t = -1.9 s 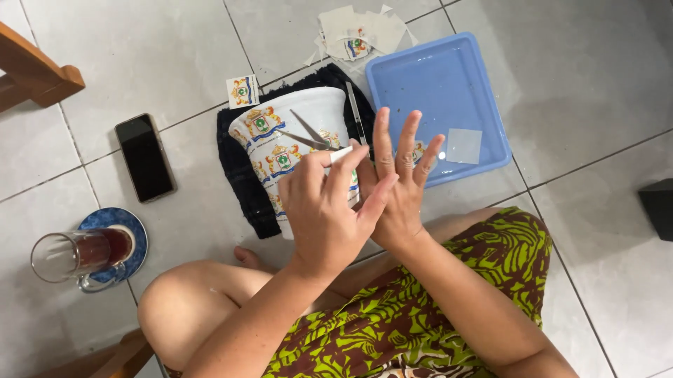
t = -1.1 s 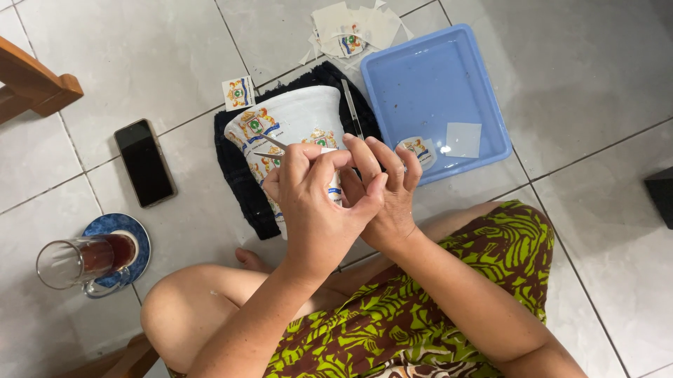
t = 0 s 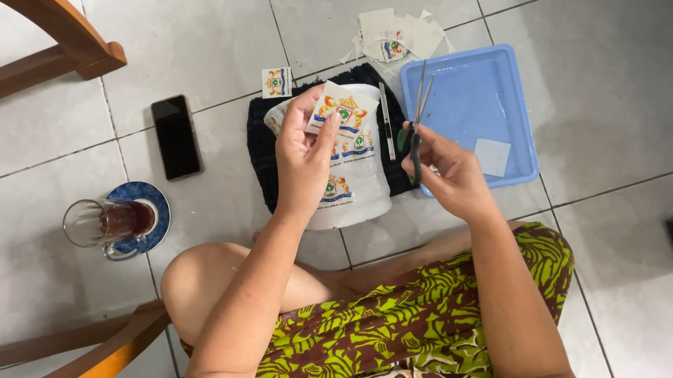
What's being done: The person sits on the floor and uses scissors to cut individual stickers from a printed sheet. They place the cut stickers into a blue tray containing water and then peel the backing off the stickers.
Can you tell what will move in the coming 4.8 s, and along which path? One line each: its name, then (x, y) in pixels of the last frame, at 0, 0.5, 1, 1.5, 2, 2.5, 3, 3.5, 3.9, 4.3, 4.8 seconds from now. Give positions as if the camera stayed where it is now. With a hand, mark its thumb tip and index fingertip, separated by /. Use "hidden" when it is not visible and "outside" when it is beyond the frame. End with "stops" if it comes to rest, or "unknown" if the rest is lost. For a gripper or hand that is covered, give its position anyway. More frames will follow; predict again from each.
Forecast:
black-handled scissors: (416, 128) (414, 130) (394, 155) (395, 150) (382, 159) (404, 161) (400, 159) (391, 160) (407, 162) (415, 188) (411, 201)
crest sticker: (341, 111) (346, 115) (359, 125) (361, 122) (341, 128) (366, 143) (369, 148) (357, 144) (351, 137) (362, 181) (365, 189)
left hand: (335, 115)/(323, 92) (339, 117)/(319, 95) (349, 124)/(334, 100) (353, 125)/(337, 99) (335, 123)/(366, 99) (378, 134)/(387, 165) (380, 144)/(369, 178) (353, 136)/(376, 111) (353, 126)/(376, 122) (373, 197)/(366, 189) (371, 205)/(361, 195)
right hand: (404, 165)/(410, 126) (408, 167)/(402, 134) (397, 194)/(391, 168) (397, 187)/(390, 167) (382, 195)/(378, 176) (410, 191)/(395, 175) (404, 196)/(397, 181) (391, 197)/(387, 181) (410, 198)/(402, 180) (432, 220)/(418, 210) (424, 237)/(412, 216)

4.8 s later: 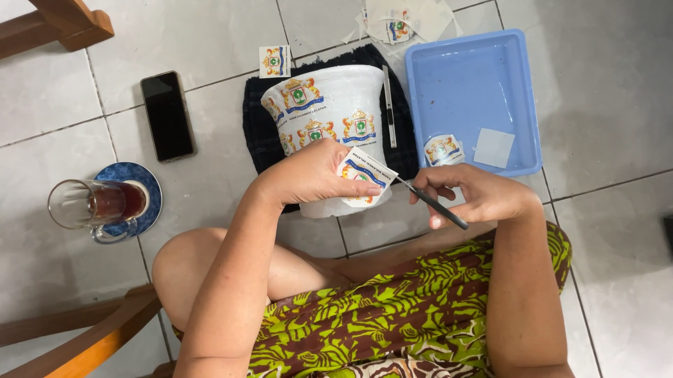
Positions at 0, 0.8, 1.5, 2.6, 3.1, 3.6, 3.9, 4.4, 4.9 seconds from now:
black-handled scissors: (414, 190) (422, 158) (416, 161) (439, 133) (536, 85) (550, 91) (565, 91) (566, 91) (562, 80)
crest sticker: (366, 176) (374, 127) (374, 134) (375, 132) (456, 92) (467, 93) stops
left hand: (372, 194)/(362, 183) (382, 137)/(370, 154) (393, 139)/(381, 157) (381, 121)/(399, 122) (389, 81)/(394, 112) (391, 14)/(386, 27) (376, 24)/(383, 21) (422, 21)/(415, 27) (412, 107)/(417, 107)
right hand: (426, 227)/(414, 206) (426, 198)/(423, 179) (420, 202)/(420, 182) (427, 170)/(430, 150) (479, 109)/(503, 102) (519, 113)/(533, 114) (531, 110)/(544, 114) (533, 106)/(544, 112) (531, 83)/(545, 86)

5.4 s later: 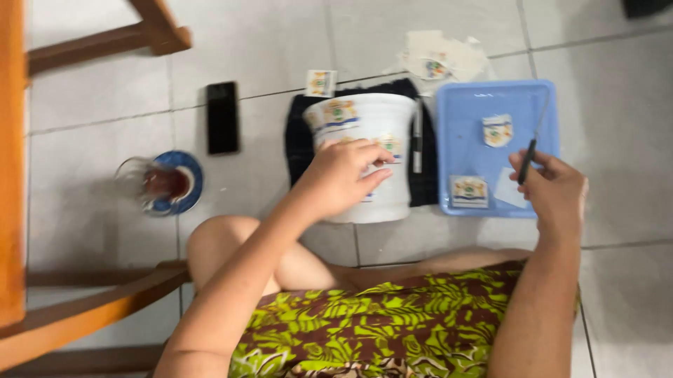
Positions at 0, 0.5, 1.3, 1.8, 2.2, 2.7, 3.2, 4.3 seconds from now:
black-handled scissors: (533, 143) (542, 152) (544, 160) (439, 180) (395, 41) (379, 73) (385, 67) (402, 159)
crest sticker: (321, 83) (327, 79) outside (298, 83) (209, 79) (231, 56) (224, 57) (377, 127)
left hand: (391, 172)/(392, 159) (315, 77)/(303, 84) (257, 26)/(251, 30) (272, 96)/(275, 95) (194, 97)/(204, 88) (211, 71)/(224, 70) (206, 72)/(217, 73) (346, 121)/(353, 124)
right hand: (514, 154)/(520, 151) (520, 165)/(528, 162) (514, 173)/(521, 162) (414, 211)/(429, 181) (414, 48)/(403, 37) (394, 75)/(386, 66) (399, 72)/(393, 63) (385, 183)/(395, 171)

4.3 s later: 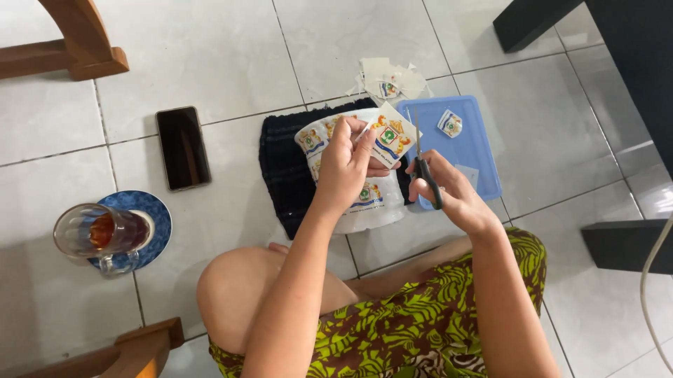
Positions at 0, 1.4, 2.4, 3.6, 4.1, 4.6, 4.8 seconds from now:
black-handled scissors: (419, 160) (422, 172) (417, 174) (405, 173) (397, 179) (446, 159) (448, 148)
crest sticker: (389, 134) (395, 133) (387, 143) (372, 142) (361, 142) (405, 185) (408, 165)
left hand: (372, 129)/(371, 133) (370, 128)/(371, 127) (391, 136)/(382, 138) (377, 138)/(389, 133) (360, 130)/(384, 127) (417, 184)/(403, 191) (411, 164)/(401, 175)
right hand: (412, 182)/(406, 173) (411, 199)/(410, 190) (408, 202)/(410, 194) (395, 201)/(398, 200) (390, 207)/(389, 206) (423, 187)/(432, 168) (418, 174)/(430, 158)

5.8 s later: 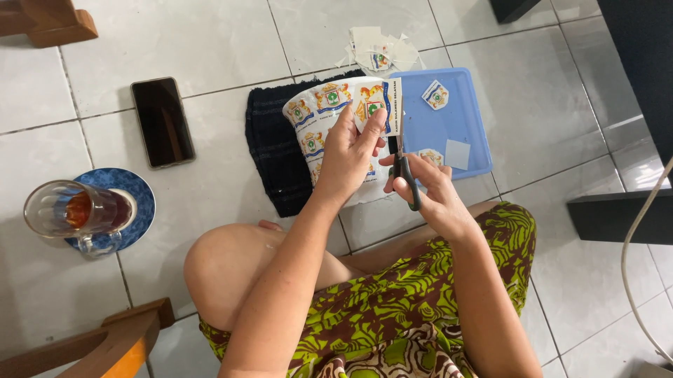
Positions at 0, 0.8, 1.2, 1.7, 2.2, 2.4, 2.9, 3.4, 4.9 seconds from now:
black-handled scissors: (402, 155) (405, 155) (404, 154) (407, 155) (421, 147) (425, 143) (431, 143) (423, 147) (404, 152)
crest sticker: (377, 106) (381, 106) (380, 107) (384, 110) (400, 107) (407, 100) (408, 102) (401, 113) (383, 123)
left hand: (385, 109)/(383, 121) (384, 108)/(383, 122) (385, 111)/(382, 129) (383, 122)/(380, 132) (394, 119)/(404, 117) (403, 124)/(403, 125) (410, 139)/(403, 130) (362, 121)/(372, 114) (379, 108)/(374, 100)
right hand: (393, 179)/(381, 161) (399, 180)/(384, 166) (397, 176)/(386, 174) (399, 177)/(391, 174) (417, 169)/(398, 166) (417, 168)/(401, 164) (419, 164)/(407, 161) (411, 172)/(405, 167) (391, 175)/(391, 177)

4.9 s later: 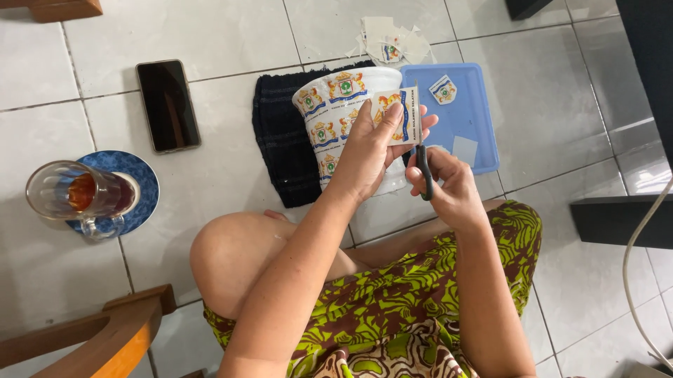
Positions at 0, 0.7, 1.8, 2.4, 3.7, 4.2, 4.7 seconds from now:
black-handled scissors: (420, 147) (501, 110) (524, 106) (499, 69) hidden (307, 117) (307, 117)
crest sticker: (397, 117) (443, 115) (452, 110) stops
left hand: (398, 101)/(390, 93) (392, 102)/(394, 120) (388, 32)/(402, 26) (488, 81)/(469, 93) (360, 73)/(361, 55) (336, 74)/(325, 81) (343, 72)/(326, 83)
right hand: (406, 170)/(404, 172) (453, 123)/(467, 118) (502, 114)/(501, 113) (467, 121)/(479, 100) (439, 129)/(440, 128) (412, 144)/(407, 140) (389, 135)/(393, 125)

